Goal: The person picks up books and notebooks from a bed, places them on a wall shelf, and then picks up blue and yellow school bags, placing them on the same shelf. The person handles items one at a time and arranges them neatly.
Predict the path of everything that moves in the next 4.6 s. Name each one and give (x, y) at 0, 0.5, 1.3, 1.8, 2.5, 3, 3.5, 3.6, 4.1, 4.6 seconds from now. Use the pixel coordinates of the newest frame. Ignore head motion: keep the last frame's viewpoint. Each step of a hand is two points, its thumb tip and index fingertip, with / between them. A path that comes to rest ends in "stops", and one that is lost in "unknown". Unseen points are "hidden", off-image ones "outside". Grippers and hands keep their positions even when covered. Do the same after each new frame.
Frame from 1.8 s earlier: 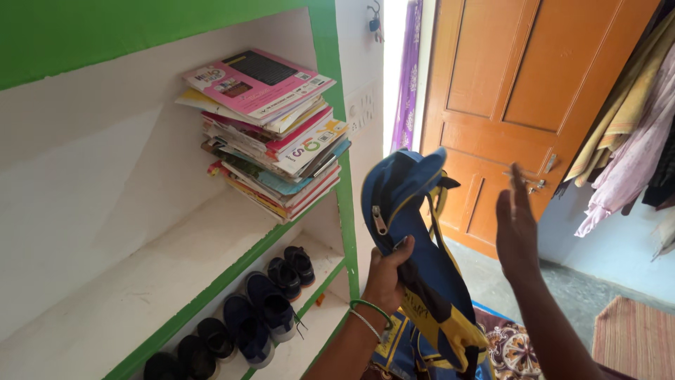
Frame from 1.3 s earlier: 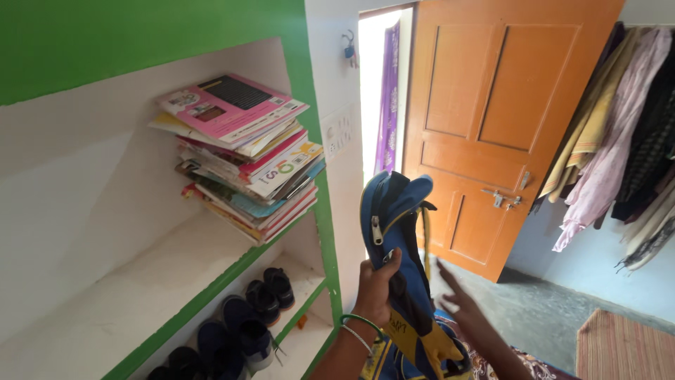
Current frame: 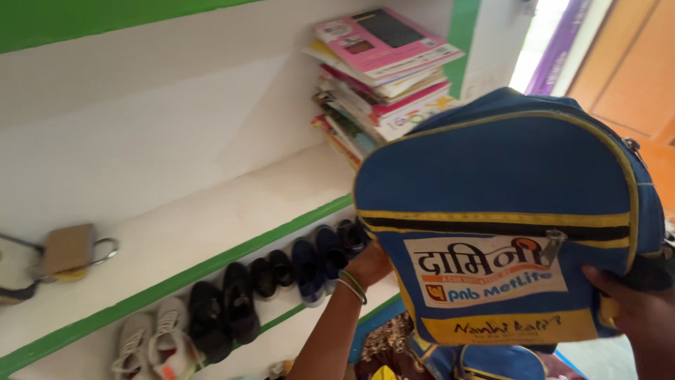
blue and yellow school bag with white label: (496, 222) (300, 159) (148, 174) (142, 183) (119, 193) (115, 193) (116, 191) (113, 185) (92, 205) (92, 205)
left hand: (382, 239)/(406, 234) (198, 201)/(197, 178) (28, 179)/(25, 174) (67, 214)/outside (130, 241)/(84, 219) (138, 244)/(84, 222) (142, 242)/(84, 221) (142, 240)/(85, 221) (209, 215)/(206, 208) (323, 205)/(325, 201)
right hand: (588, 280)/(589, 260) (345, 168)/(347, 152) (178, 177)/(190, 178) (165, 182)/(192, 175) (152, 221)/(188, 182) (146, 223)/(186, 187) (155, 244)/(170, 200) (167, 242)/(167, 195) (248, 209)/(246, 186) (383, 218)/(376, 201)

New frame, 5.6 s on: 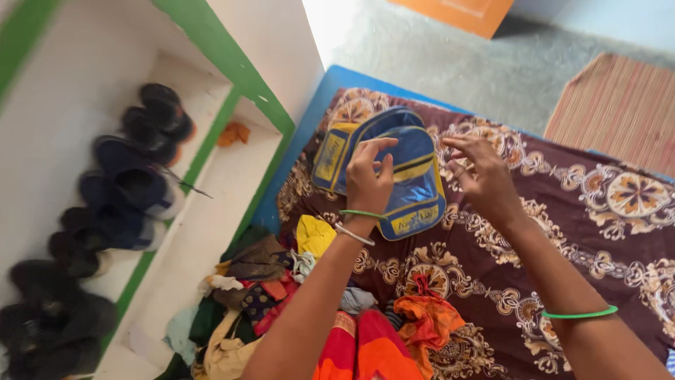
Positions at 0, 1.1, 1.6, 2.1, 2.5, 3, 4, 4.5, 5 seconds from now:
blue and yellow school bag with clear pocket: (406, 177) (406, 177) (396, 171) (401, 177) (395, 180) (415, 206) (395, 192) (398, 182) (392, 188)
left hand: (389, 157)/(394, 144) (360, 146)/(344, 123) (373, 193)/(368, 192) (380, 230)/(373, 230) (373, 198)/(357, 198) (375, 245)/(368, 240) (368, 238)/(371, 224) (369, 225)/(369, 223) (370, 223)/(366, 219)
right hand: (451, 166)/(444, 145) (406, 210)/(411, 196) (412, 201)/(426, 184) (406, 192)/(419, 193) (402, 200)/(409, 207) (410, 242)/(422, 235) (373, 232)/(373, 228) (368, 219)/(370, 216) (394, 192)/(392, 194)

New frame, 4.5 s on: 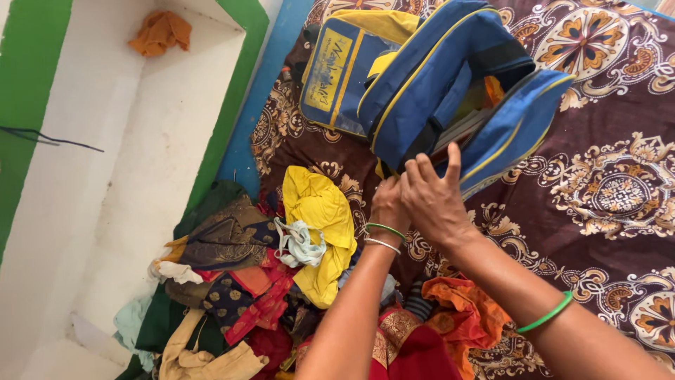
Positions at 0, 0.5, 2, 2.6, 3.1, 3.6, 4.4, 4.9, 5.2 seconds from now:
blue and yellow school bag with clear pocket: (459, 106) (453, 119) (420, 133) (433, 177) (439, 180) (417, 171) (465, 207) (441, 282) (408, 303)
left hand: (407, 190)/(407, 186) (412, 190)/(405, 183) (451, 182)/(449, 165) (482, 228)/(484, 219) (480, 237)/(484, 224) (426, 230)/(432, 207) (438, 254)/(446, 250) (377, 320)/(373, 287) outside/(189, 335)
right hand: (412, 185)/(414, 178) (475, 130)/(471, 133) (483, 149)/(492, 154) (518, 160)/(529, 159) (511, 201)/(509, 143) (467, 174)/(459, 162) (514, 250)/(522, 205) (522, 312)/(517, 293) outside/(513, 355)

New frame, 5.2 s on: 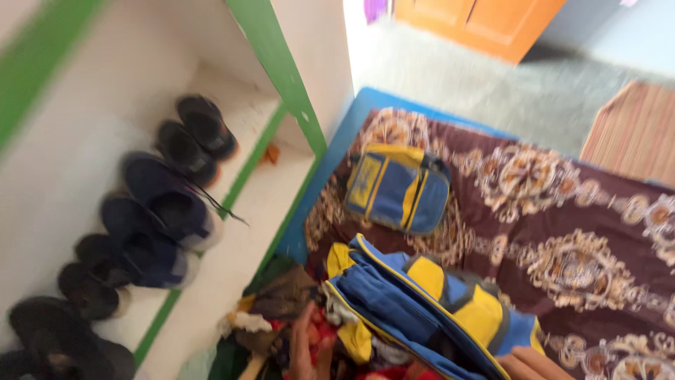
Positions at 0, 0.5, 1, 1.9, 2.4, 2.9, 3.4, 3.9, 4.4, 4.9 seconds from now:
blue and yellow school bag with clear pocket: (427, 313) outside hidden hidden hidden hidden hidden outside outside outside
left hand: (348, 341)/(311, 296) (187, 356)/(186, 294) unknown
right hand: (509, 372)/(495, 354) outside unknown

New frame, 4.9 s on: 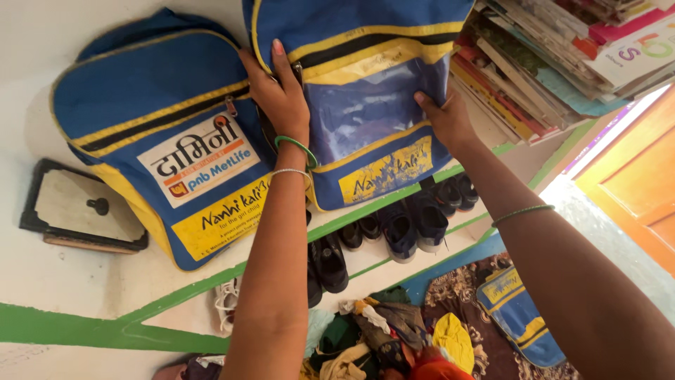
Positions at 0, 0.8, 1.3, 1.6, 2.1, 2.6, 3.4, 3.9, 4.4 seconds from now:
blue and yellow school bag with clear pocket: (364, 87) (362, 85) (366, 99) (370, 101) (370, 109) (374, 105) (364, 102) (360, 89) (357, 88)
left hand: (277, 46)/(262, 39) (279, 44)/(266, 40) (279, 51)/(265, 47) (284, 55)/(260, 43) (281, 59)/(272, 59) (283, 64)/(267, 61) (280, 59)/(265, 52) (338, 93)/(276, 72) (355, 110)/(318, 79)
right hand: (417, 98)/(418, 95) (418, 96)/(418, 90) (416, 98)/(417, 92) (416, 98)/(416, 89) (415, 97)/(416, 87) (410, 98)/(411, 87) (412, 99)/(412, 93) (402, 97)/(440, 63) (391, 112)/(433, 65)

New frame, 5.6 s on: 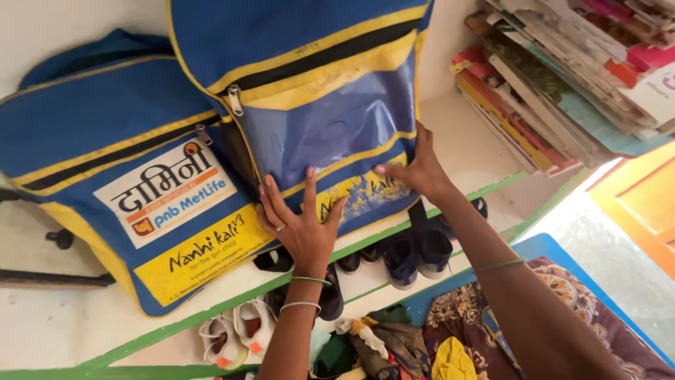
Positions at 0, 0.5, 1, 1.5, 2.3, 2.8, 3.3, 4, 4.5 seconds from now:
blue and yellow school bag with clear pocket: (322, 100) (316, 103) (316, 108) (299, 114) (409, 133) hidden hidden hidden hidden
left hand: (343, 197)/(308, 171) (353, 199)/(313, 166) (370, 214)/(342, 156) (400, 206)/(372, 153) (653, 262)/(645, 232) outside (621, 379)/(617, 367) (522, 360)/(523, 354) (510, 365)/(513, 361)
right hand: (375, 173)/(406, 121) (383, 179)/(440, 121) (446, 188)/(497, 127) (607, 253)/(661, 197) outside outside outside outside outside

